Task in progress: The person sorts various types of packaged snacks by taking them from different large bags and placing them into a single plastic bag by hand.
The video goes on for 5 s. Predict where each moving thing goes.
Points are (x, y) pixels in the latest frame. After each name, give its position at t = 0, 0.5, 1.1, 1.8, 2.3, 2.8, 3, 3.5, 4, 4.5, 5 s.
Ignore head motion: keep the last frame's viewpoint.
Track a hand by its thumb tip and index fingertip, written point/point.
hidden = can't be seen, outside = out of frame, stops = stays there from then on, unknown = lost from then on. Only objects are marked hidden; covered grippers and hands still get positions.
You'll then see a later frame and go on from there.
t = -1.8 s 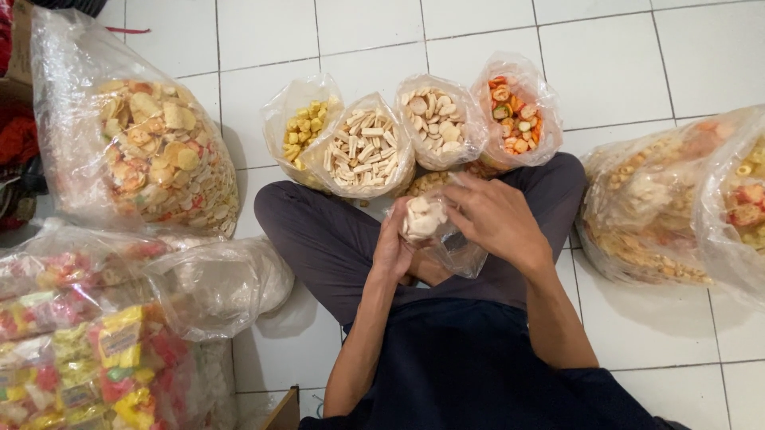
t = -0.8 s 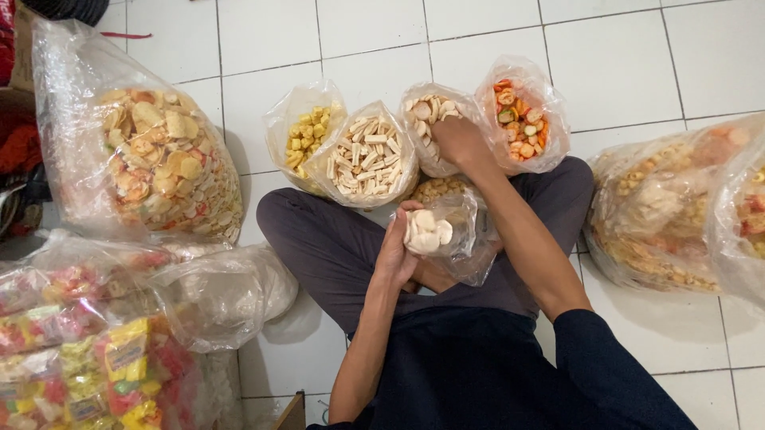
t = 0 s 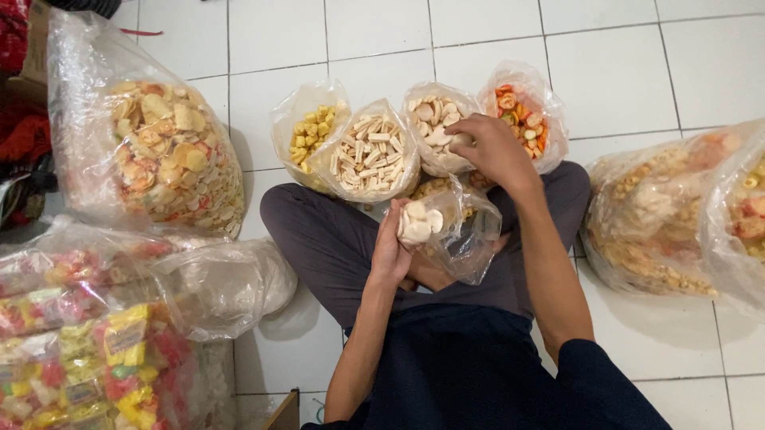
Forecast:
round white cracker: (458, 140) (448, 220) (441, 220) hidden hidden hidden hidden hidden hidden hidden hidden
round white cracker: hidden hidden hidden hidden hidden hidden hidden hidden hidden (445, 134) (435, 220)
right hand: (452, 153)/(448, 134) (468, 223)/(459, 205) (445, 224)/(452, 217) (441, 236)/(442, 231) (438, 242)/(444, 227) (436, 241)/(442, 231) (436, 240)/(440, 230) (442, 137)/(439, 130) (436, 141)/(432, 139) (442, 137)/(449, 121) (440, 215)/(446, 211)

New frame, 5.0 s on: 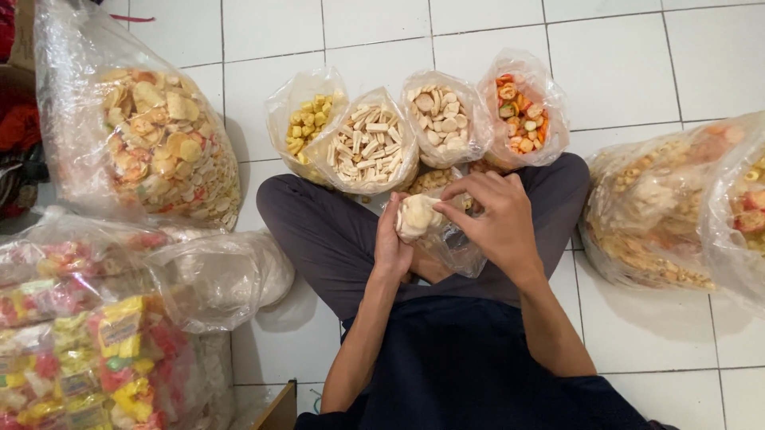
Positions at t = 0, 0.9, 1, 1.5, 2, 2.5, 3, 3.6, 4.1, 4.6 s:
round white cracker: hidden hidden hidden hidden hidden hidden hidden (469, 180) (441, 214) hidden
right hand: (437, 203)/(443, 199) (442, 201)/(439, 198) (445, 200)/(443, 198) (443, 212)/(442, 200) (440, 229)/(437, 223) (437, 136)/(429, 123) (430, 140)/(425, 139) (469, 196)/(471, 172) (444, 207)/(447, 208) (446, 214)/(445, 211)

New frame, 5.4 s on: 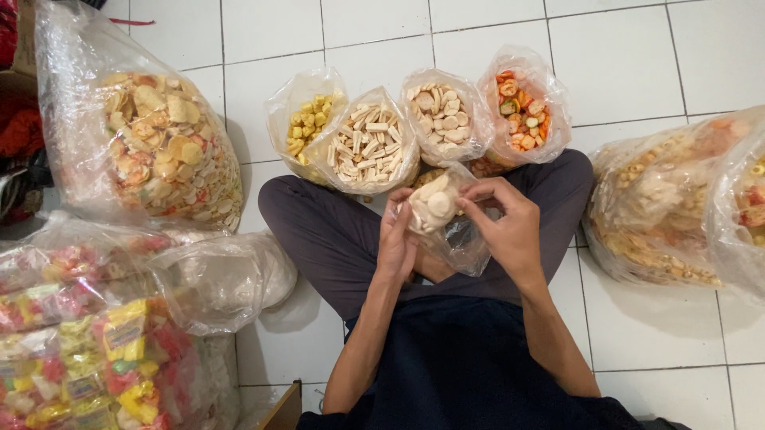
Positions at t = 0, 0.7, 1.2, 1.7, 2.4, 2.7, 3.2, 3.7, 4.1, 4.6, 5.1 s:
small clear bag of round white crackers: (434, 203) (463, 214) outside outside hidden hidden hidden hidden hidden hidden hidden
left hand: (405, 202)/(409, 193) (470, 222)/(468, 205) (749, 224)/outside outside (727, 213)/(714, 217) (727, 200)/(700, 207) (732, 201)/(710, 210) outside (642, 226)/(612, 212) (264, 255)/(264, 261) (230, 278)/(224, 263)
right hand: (453, 199)/(463, 196) (476, 210)/(471, 209) outside outside outside/(753, 249) (748, 254)/(749, 261) (739, 250)/(734, 254) outside (634, 205)/(624, 195) (271, 249)/(256, 252) (245, 254)/(248, 262)

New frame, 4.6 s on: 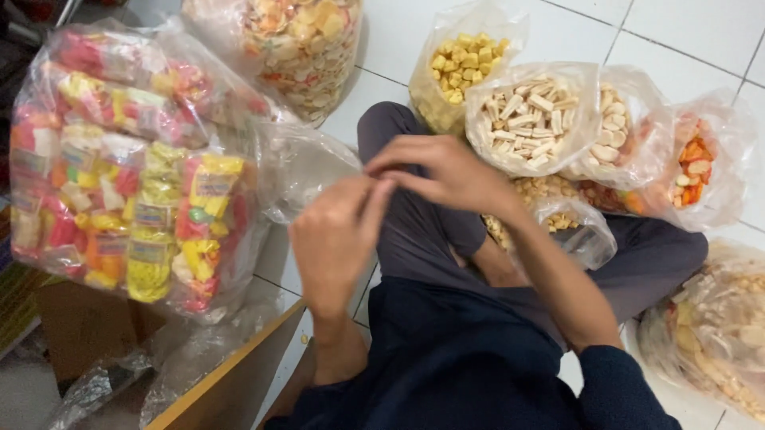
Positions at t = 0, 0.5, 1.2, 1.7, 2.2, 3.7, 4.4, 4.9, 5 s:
small empty clear plastic bag: hidden hidden (299, 178) (429, 207) (575, 209) (620, 207) (597, 203) stops
left hand: (388, 188)/(380, 193) (296, 190)/(294, 173) (289, 185)/(295, 177) (411, 149)/(408, 170) (584, 218)/(558, 211) (601, 228)/(595, 212) (544, 166)/(545, 187) (548, 167)/(547, 182) (547, 164)/(547, 180)
right hand: (386, 183)/(370, 180) (310, 171)/(311, 180) (329, 170)/(320, 155) (463, 214)/(460, 185) (584, 207)/(604, 182) (663, 209)/(669, 206) (641, 216)/(643, 210) (658, 211)/(644, 204) (641, 218)/(646, 203)

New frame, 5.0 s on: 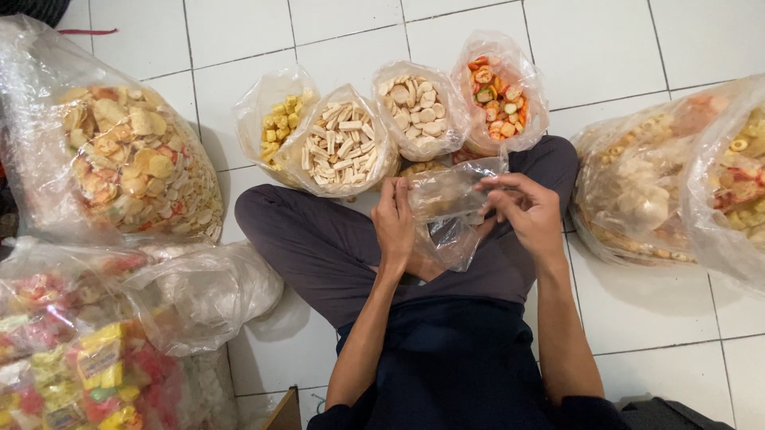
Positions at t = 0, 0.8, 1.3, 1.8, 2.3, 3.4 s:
left hand: (398, 182)/(409, 192) (400, 180)/(414, 197) (416, 177)/(429, 171) (409, 181)/(430, 166) (399, 184)/(418, 173) (410, 181)/(425, 172)
right hand: (486, 193)/(483, 178) (486, 195)/(461, 188) (490, 195)/(487, 188) (494, 187)/(490, 180) (486, 191)/(491, 188) (498, 96)/(498, 84)

